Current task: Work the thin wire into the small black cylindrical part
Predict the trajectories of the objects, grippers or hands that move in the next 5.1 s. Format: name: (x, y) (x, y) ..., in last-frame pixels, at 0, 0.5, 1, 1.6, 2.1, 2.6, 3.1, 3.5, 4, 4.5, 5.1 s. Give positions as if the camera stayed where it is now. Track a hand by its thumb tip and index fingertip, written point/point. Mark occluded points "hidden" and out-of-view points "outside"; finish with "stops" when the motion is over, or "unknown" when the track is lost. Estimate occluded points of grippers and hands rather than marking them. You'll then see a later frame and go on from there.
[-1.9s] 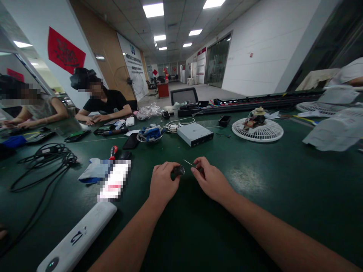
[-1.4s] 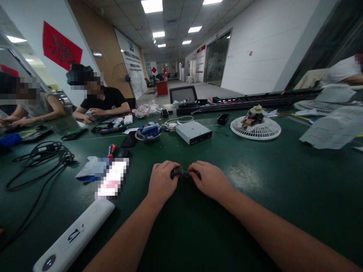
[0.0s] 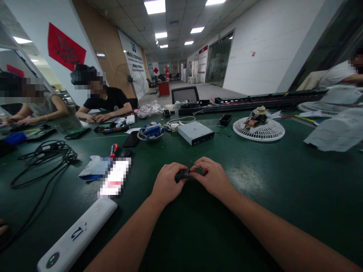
small black cylindrical part: (182, 175) (181, 173) (178, 172) (179, 172) (175, 170) (181, 174) (183, 176) (177, 169) (178, 171) stops
thin metal pick with black handle: (200, 168) (194, 169) (196, 171) (196, 172) (192, 179) (198, 171) (196, 170) (195, 171) (196, 171) (195, 174) (195, 175)
left hand: (184, 178)/(187, 171) (180, 176)/(184, 169) (178, 174)/(182, 167) (179, 175)/(183, 169) (176, 172)/(178, 165) (184, 177)/(186, 169) (183, 178)/(189, 171) (177, 172)/(180, 165) (176, 173)/(183, 168) stops
right hand: (191, 173)/(189, 172) (191, 172)/(191, 166) (195, 171)/(191, 172) (194, 173)/(191, 174) (190, 180)/(191, 178) (190, 173)/(187, 171) (190, 174)/(192, 171) (194, 170)/(191, 171) (194, 172)/(191, 172) (194, 175)/(192, 176) (192, 175)/(193, 176)

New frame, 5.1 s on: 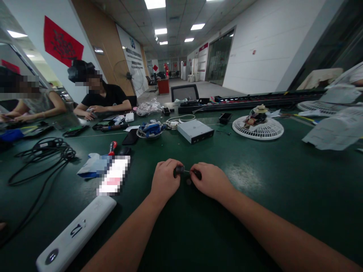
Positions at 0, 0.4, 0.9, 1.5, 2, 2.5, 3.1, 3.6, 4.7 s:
small round disc cap: (189, 181) (188, 176) (186, 170) hidden hidden hidden hidden hidden hidden
left hand: (175, 172)/(182, 168) (174, 170)/(177, 164) (180, 173)/(184, 165) (183, 174)/(186, 168) (181, 175)/(186, 170) (182, 176)/(189, 171) (177, 169)/(179, 163) (177, 173)/(184, 168) (178, 173)/(185, 168)
right hand: (192, 172)/(192, 174) (187, 180)/(188, 178) (193, 171)/(189, 171) (190, 170)/(185, 168) (191, 171)/(189, 168) (189, 173)/(188, 176) (194, 168)/(188, 168) (195, 173)/(191, 173) (192, 174)/(196, 176)

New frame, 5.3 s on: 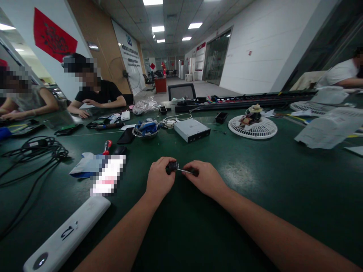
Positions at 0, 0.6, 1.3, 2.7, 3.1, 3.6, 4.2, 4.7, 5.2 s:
small black cylindrical part: (172, 166) (177, 170) (179, 176) (174, 167) (173, 167) (180, 171) (179, 174) stops
thin metal pick with black handle: (190, 172) (196, 164) (195, 166) (189, 169) (188, 176) (193, 167) (190, 168) (191, 170) (193, 171)
left hand: (172, 170)/(176, 162) (179, 173)/(183, 166) (179, 178)/(186, 173) (174, 170)/(177, 164) (174, 170)/(176, 162) (183, 175)/(186, 165) (179, 176)/(186, 170) stops

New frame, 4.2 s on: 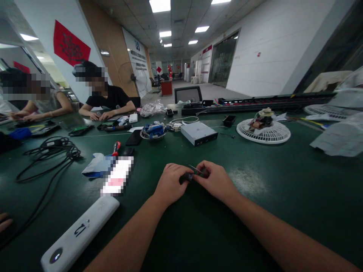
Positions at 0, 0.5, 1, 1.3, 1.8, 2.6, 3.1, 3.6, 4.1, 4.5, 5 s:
small black cylindrical part: (186, 178) (186, 177) (187, 178) (186, 177) (186, 176) (181, 172) (183, 173) (178, 169) (180, 170) (180, 169) (184, 175)
left hand: (186, 180)/(193, 173) (185, 180)/(193, 174) (185, 181)/(192, 175) (187, 180)/(191, 175) (186, 178)/(190, 174) (181, 175)/(185, 170) (182, 175)/(187, 171) (179, 172)/(182, 165) (181, 173)/(183, 166) (181, 174)/(184, 166) (190, 179)/(193, 169)
right hand: (194, 176)/(196, 174) (194, 176)/(190, 175) (193, 179)/(190, 173) (194, 176)/(191, 172) (192, 176)/(189, 170) (197, 176)/(192, 176) (196, 176)/(191, 175) (196, 174)/(196, 172) (200, 174)/(195, 172) (200, 177)/(200, 176) (194, 174)/(192, 173)

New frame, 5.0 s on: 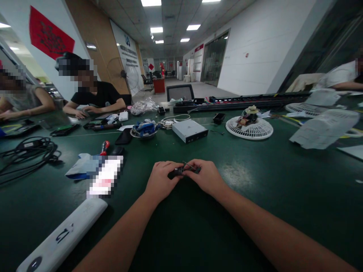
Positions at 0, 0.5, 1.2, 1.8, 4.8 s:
small black cylindrical part: (175, 172) (177, 175) (169, 166) (174, 171) (208, 169)
left hand: (181, 176)/(184, 166) (181, 178)/(186, 169) (175, 169)/(172, 160) (174, 173)/(178, 167) (207, 179)/(214, 158)

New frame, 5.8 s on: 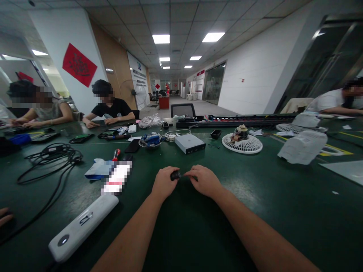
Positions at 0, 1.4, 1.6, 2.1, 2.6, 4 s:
thin metal pick with black handle: (189, 176) (194, 170) (194, 170) (191, 174) (190, 178) (188, 178)
left hand: (177, 178)/(180, 170) (178, 176)/(176, 166) (179, 180)/(177, 173) (183, 184)/(182, 180) (182, 185)/(182, 181) (176, 178)/(174, 180)
right hand: (191, 176)/(183, 175) (186, 176)/(187, 172) (185, 176)/(186, 174) (183, 178)/(183, 178) (183, 183)/(182, 182) (185, 179)/(182, 180)

